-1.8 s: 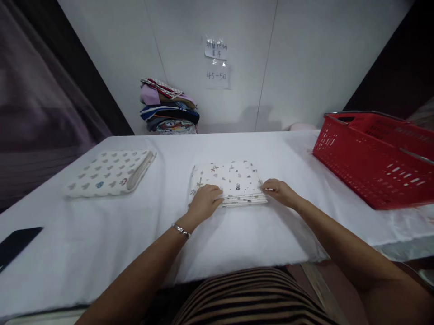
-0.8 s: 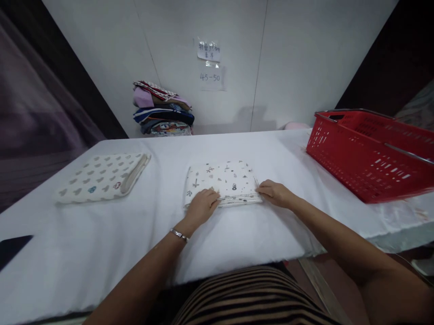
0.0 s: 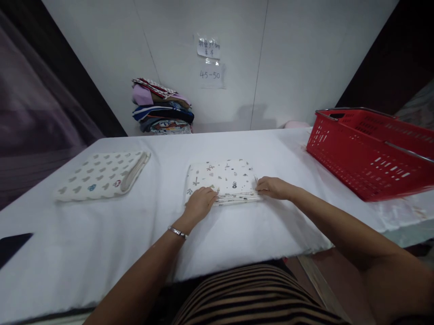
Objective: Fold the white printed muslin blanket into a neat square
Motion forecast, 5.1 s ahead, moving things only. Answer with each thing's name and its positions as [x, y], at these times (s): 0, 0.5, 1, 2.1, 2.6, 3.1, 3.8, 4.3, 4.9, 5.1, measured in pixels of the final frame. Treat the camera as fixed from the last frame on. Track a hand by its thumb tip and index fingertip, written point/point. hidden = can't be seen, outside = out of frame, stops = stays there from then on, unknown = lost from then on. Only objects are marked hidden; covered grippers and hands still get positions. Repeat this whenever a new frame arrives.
left hand: [217, 197]/[217, 197] [216, 193]/[215, 198] [217, 198]/[219, 196] [211, 199]/[213, 199] [209, 198]/[211, 200] [210, 200]/[210, 201] [208, 199]/[211, 199] [208, 202]/[210, 204] [225, 203]/[226, 204] [228, 202]/[226, 206]
right hand: [260, 192]/[259, 197] [261, 193]/[259, 198] [262, 190]/[260, 193] [262, 194]/[265, 197] [261, 193]/[263, 195] [262, 197]/[264, 199] [264, 194]/[263, 197] [263, 202]/[260, 203] stops

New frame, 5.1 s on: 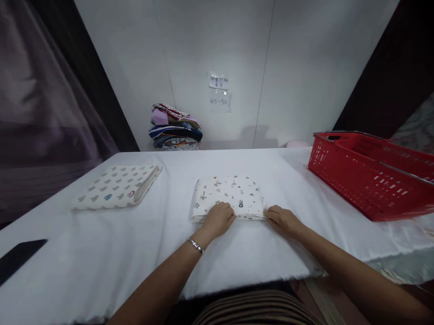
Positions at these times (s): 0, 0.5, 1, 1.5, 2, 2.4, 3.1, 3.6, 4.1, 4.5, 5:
left hand: [236, 215]/[234, 220] [261, 226]/[259, 209] [262, 227]/[259, 209] [262, 228]/[259, 208] [262, 229]/[262, 212] stops
right hand: [270, 218]/[264, 217] [268, 206]/[265, 208] [252, 185]/[256, 189] [255, 182]/[257, 188] [253, 176]/[256, 181] [258, 180]/[261, 189] [258, 196]/[264, 202] [257, 196]/[263, 201] [259, 198]/[265, 204] [260, 200]/[267, 206] [262, 200]/[270, 207]

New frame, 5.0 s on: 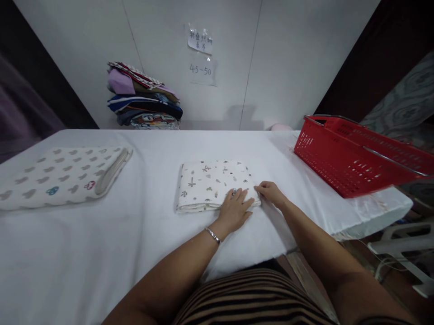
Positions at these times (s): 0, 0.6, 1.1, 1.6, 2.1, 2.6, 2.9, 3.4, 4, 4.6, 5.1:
left hand: [251, 213]/[253, 199] [250, 212]/[253, 200] [246, 208]/[246, 206] [183, 211]/[186, 206] [177, 210]/[184, 206] [177, 214]/[182, 209] [186, 213]/[191, 203] [195, 206]/[197, 206] [192, 212]/[196, 210] [230, 212]/[228, 193] [229, 212]/[227, 192]
right hand: [252, 186]/[260, 192] [255, 192]/[260, 200] [248, 197]/[248, 202] [246, 204]/[245, 203] [248, 206]/[241, 203] [250, 206]/[244, 204] [250, 206]/[244, 204] [251, 206]/[244, 203] [251, 206]/[245, 204] [254, 205]/[246, 201] [242, 169]/[246, 169]

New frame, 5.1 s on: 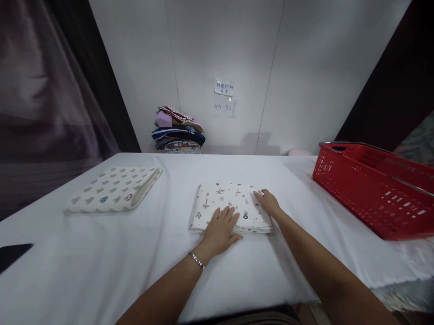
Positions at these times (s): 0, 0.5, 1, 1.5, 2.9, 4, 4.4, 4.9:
right hand: [256, 192]/[260, 192] [256, 189]/[259, 195] [256, 185]/[258, 193] [268, 220]/[270, 218] [270, 217]/[277, 227] [270, 227]/[276, 235] [273, 225]/[278, 230] [271, 229]/[275, 233]

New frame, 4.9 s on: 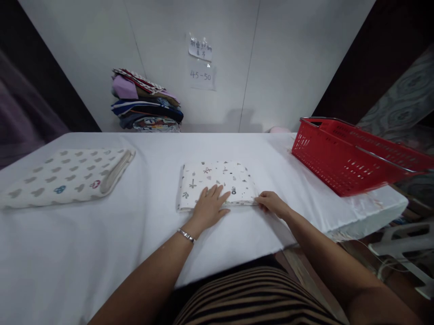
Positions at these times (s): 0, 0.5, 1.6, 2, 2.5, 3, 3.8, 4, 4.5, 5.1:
left hand: [228, 209]/[229, 193] [227, 210]/[229, 194] [200, 200]/[189, 190] [207, 186]/[194, 176] [207, 189]/[197, 180] [208, 187]/[197, 179] [206, 175]/[195, 169] [206, 175]/[195, 169] unknown
right hand: [256, 200]/[259, 203] [256, 198]/[258, 198] [232, 193]/[237, 182] [232, 193]/[237, 182] [224, 177]/[231, 166] [231, 176]/[237, 168] [222, 171]/[230, 162] [219, 172]/[225, 163] [226, 173]/[233, 165] [246, 186]/[245, 178]

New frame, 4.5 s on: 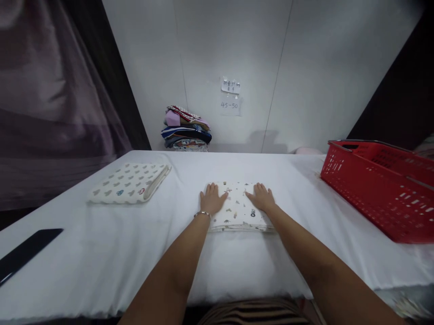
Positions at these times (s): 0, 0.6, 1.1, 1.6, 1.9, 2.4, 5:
right hand: [245, 192]/[253, 185] [265, 208]/[265, 200] [257, 233]/[251, 216] [274, 232]/[260, 220] [276, 225]/[262, 214] [268, 230]/[258, 214] unknown

